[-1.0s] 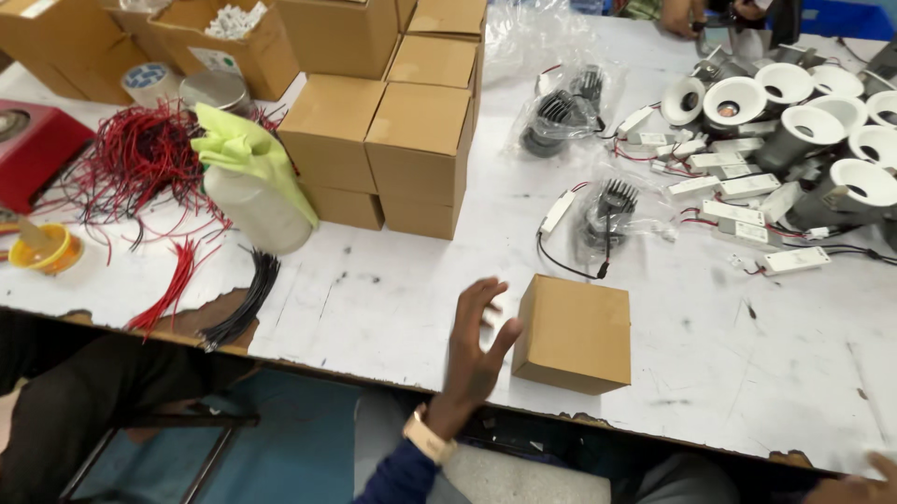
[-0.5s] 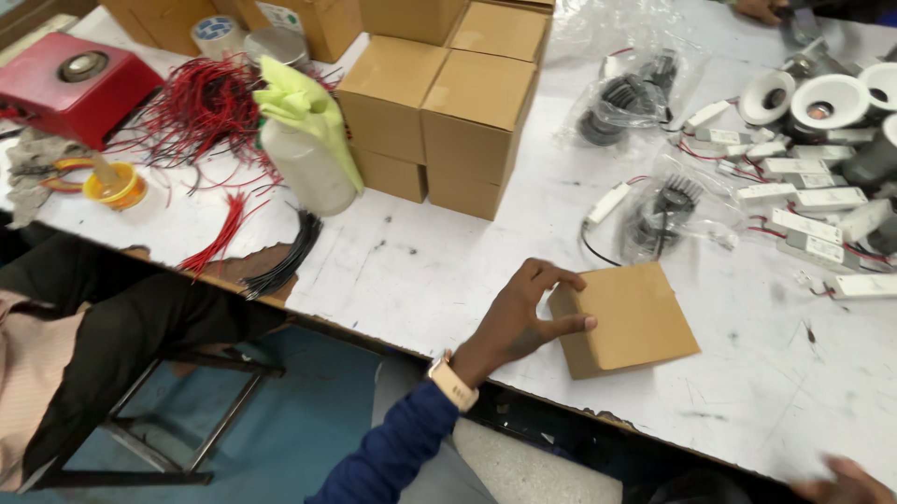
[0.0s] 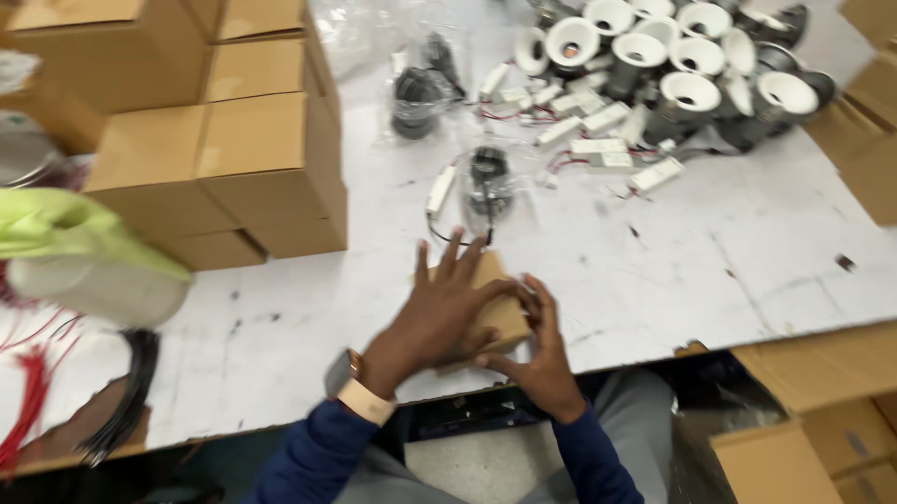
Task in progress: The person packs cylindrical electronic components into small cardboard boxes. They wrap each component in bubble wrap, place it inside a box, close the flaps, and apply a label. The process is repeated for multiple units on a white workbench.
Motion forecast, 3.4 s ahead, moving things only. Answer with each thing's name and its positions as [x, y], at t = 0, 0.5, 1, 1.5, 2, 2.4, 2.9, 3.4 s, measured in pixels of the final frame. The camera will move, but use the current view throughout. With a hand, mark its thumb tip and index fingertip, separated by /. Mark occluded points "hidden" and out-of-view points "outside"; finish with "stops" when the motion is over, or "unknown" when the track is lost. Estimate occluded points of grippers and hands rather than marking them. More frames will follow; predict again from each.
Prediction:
small brown cardboard box: [474, 311] [475, 320] [471, 343] [483, 345] [483, 340] [497, 338] [476, 336] [439, 326]
left hand: [492, 338]/[512, 285] [527, 325]/[536, 285] [525, 339]/[499, 305] [514, 382]/[512, 304] [529, 369]/[520, 302] [477, 273]/[490, 201] [410, 325]/[388, 293] [441, 348]/[388, 269]
right hand: [477, 357]/[528, 274] [446, 385]/[555, 303] [463, 410]/[554, 307] [469, 408]/[557, 302] [469, 406]/[561, 307] [486, 401]/[554, 308] [487, 366]/[522, 331] [461, 350]/[486, 303]

